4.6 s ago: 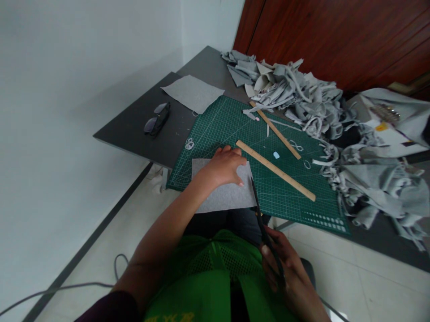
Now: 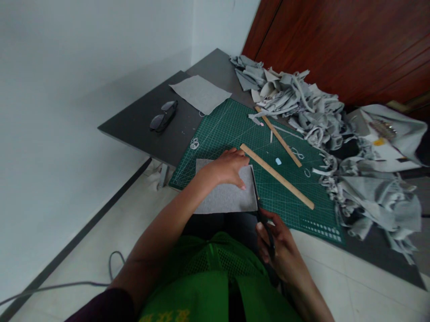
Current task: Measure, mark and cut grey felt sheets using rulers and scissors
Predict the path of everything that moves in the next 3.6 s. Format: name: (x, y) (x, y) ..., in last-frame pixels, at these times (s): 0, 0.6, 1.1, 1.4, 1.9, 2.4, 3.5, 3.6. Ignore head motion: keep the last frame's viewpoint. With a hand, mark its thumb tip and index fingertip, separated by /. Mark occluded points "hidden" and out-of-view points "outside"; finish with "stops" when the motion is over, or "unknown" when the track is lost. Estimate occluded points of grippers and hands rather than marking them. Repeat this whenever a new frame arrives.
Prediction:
grey felt sheet: (226, 188) (226, 188) (226, 188) (226, 188) (223, 188) (229, 188) (243, 171) (249, 168)
black scissors: (261, 214) (261, 208) (261, 209) (261, 206) (279, 199) hidden (298, 149) (308, 156)
left hand: (240, 188)/(246, 170) (241, 188)/(247, 170) (241, 188)/(246, 169) (241, 187)/(246, 168) (241, 185)/(241, 167) (245, 180)/(249, 163) (261, 163)/(255, 157) (270, 155)/(258, 152)
right hand: (259, 223)/(258, 214) (260, 214)/(260, 208) (257, 214)/(258, 207) (264, 214)/(262, 208) (283, 215)/(282, 208) unknown

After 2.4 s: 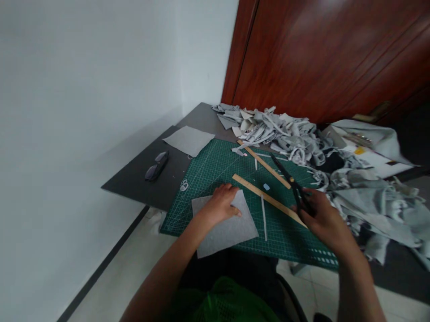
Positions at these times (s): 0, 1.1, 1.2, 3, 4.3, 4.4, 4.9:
grey felt sheet: (223, 224) (230, 206) (235, 202) (250, 173) (264, 166) (267, 165) (267, 165)
black scissors: hidden (286, 172) (298, 177) stops
left hand: (239, 213)/(240, 194) (249, 193)/(243, 189) (255, 185)/(245, 183) (239, 148)/(239, 149) (252, 153)/(252, 154) (253, 153)/(254, 154) (255, 150)/(257, 155)

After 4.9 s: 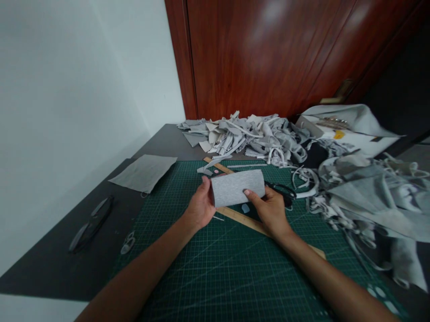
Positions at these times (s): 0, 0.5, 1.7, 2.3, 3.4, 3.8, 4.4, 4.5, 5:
grey felt sheet: (237, 188) (240, 193) (243, 201) (242, 199) (232, 224) (225, 217) (232, 223) (231, 230) (229, 270)
left hand: (212, 176)/(222, 178) (230, 189)/(230, 185) (235, 194)/(234, 191) (230, 189)/(231, 190) (220, 207)/(222, 199) (212, 201)/(214, 194) (215, 206)/(211, 207) (208, 221)/(208, 217) (226, 224)/(217, 222)
right hand: (245, 190)/(246, 191) (259, 183)/(256, 188) (267, 180)/(269, 184) (260, 182)/(261, 178) (261, 188)/(258, 193) (245, 200)/(248, 187) (246, 200)/(249, 190) (244, 206)/(245, 196) (239, 215)/(246, 220)

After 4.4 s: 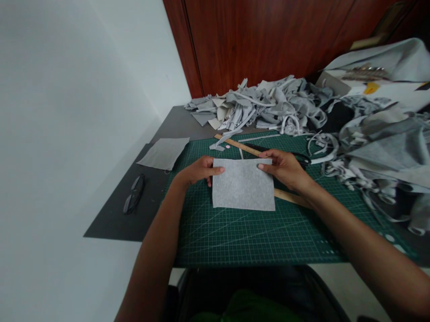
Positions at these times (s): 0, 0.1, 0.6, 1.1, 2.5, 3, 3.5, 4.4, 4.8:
grey felt sheet: (243, 184) (243, 190) (243, 219) (239, 214) stops
wide wooden ruler: (282, 195) (282, 195) (282, 195) (282, 188) (239, 232) (251, 230) (255, 239) stops
left hand: (227, 172)/(224, 175) (222, 185)/(222, 184) (238, 187)/(230, 187) (273, 243)/(262, 215) (254, 231)/(253, 215) (255, 233)/(254, 224) (261, 237)/(259, 227) (260, 239)/(261, 235) (261, 239)/(259, 240)
right hand: (256, 166)/(259, 158) (254, 171)/(255, 164) (250, 180)/(257, 184) (254, 188)/(259, 183) (253, 222)/(254, 227) (249, 208)/(240, 198) (249, 203)/(245, 195) stops

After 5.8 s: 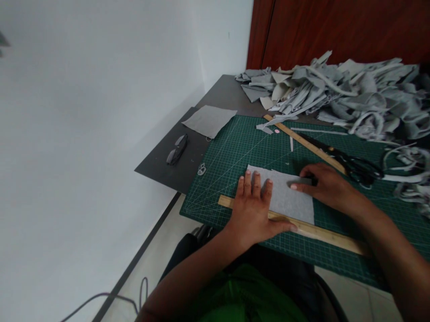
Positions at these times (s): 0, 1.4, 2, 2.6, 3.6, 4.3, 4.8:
left hand: (298, 233)/(268, 180) (297, 226)/(284, 197) (293, 222)/(296, 221) (291, 223)/(294, 220) (300, 227)/(295, 219) (298, 226)/(293, 220) (295, 226)/(294, 219)

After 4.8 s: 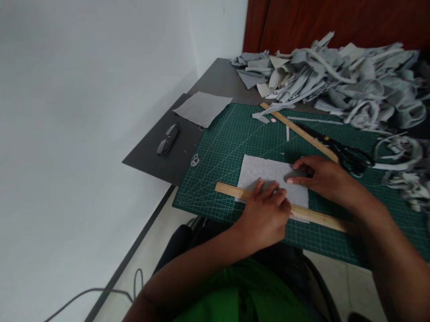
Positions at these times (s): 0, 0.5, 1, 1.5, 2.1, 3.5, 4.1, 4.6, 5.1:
left hand: (286, 214)/(286, 208) (288, 205)/(283, 201) (283, 209)/(258, 165) (286, 210)/(270, 166) (283, 208)/(285, 201) (283, 210)/(286, 205) (283, 210)/(286, 206) (281, 210)/(287, 204) (279, 209)/(287, 203)

